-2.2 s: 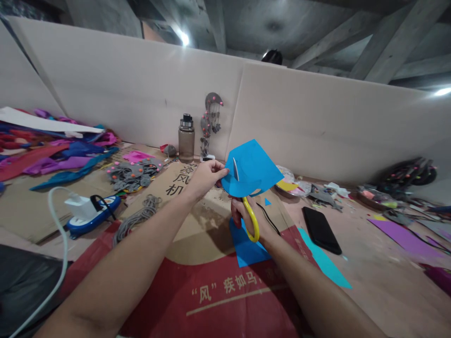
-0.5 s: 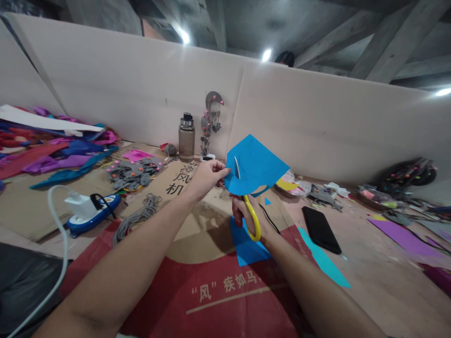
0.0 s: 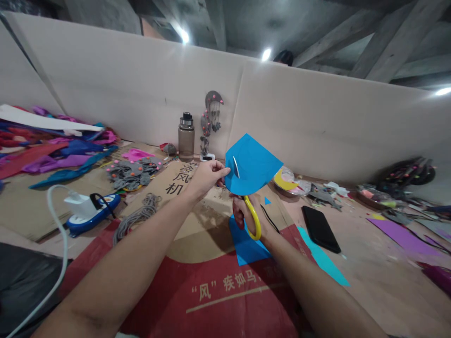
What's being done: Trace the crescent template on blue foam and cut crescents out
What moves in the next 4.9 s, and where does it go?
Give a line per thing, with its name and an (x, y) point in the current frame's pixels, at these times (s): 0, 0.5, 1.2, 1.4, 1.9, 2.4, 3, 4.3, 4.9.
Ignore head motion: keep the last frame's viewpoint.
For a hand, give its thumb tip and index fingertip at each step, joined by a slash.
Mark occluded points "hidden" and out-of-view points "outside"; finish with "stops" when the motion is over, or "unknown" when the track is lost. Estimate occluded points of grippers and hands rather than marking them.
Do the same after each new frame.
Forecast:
right hand: (232, 198)/(235, 200) (230, 204)/(238, 211) (231, 200)/(237, 208) (232, 200)/(237, 204) (234, 199)/(234, 203) (232, 198)/(235, 202) (232, 197)/(233, 199) (232, 200)/(239, 210) (232, 197)/(238, 207)

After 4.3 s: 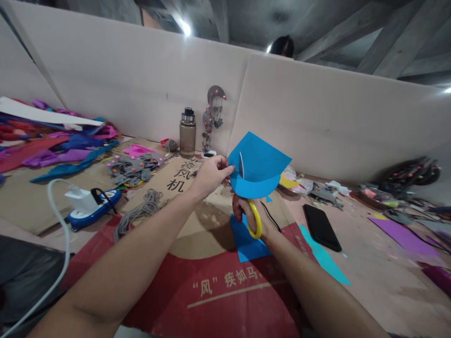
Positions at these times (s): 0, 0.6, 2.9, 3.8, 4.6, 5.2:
blue foam sheet with crescent outline: (257, 165) (256, 163) (259, 164) (259, 168) (255, 169) (243, 173)

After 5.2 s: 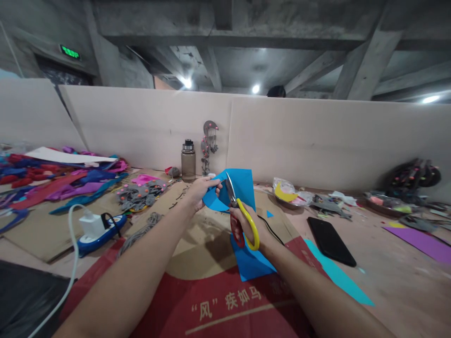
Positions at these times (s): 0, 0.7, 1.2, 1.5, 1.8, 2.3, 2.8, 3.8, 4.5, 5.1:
blue foam sheet with crescent outline: (237, 188) (240, 188) (240, 188) (240, 189) (240, 189) (235, 189) (229, 190) (228, 187) (221, 189) (219, 187)
right hand: (230, 208)/(233, 211) (230, 207)/(234, 212) (230, 206)/(235, 212) (230, 205)/(235, 212) (231, 206)/(235, 211) (230, 206)/(234, 210) (230, 206)/(234, 213) (233, 204)/(231, 208) (224, 209)/(228, 218) (222, 212)/(228, 219)

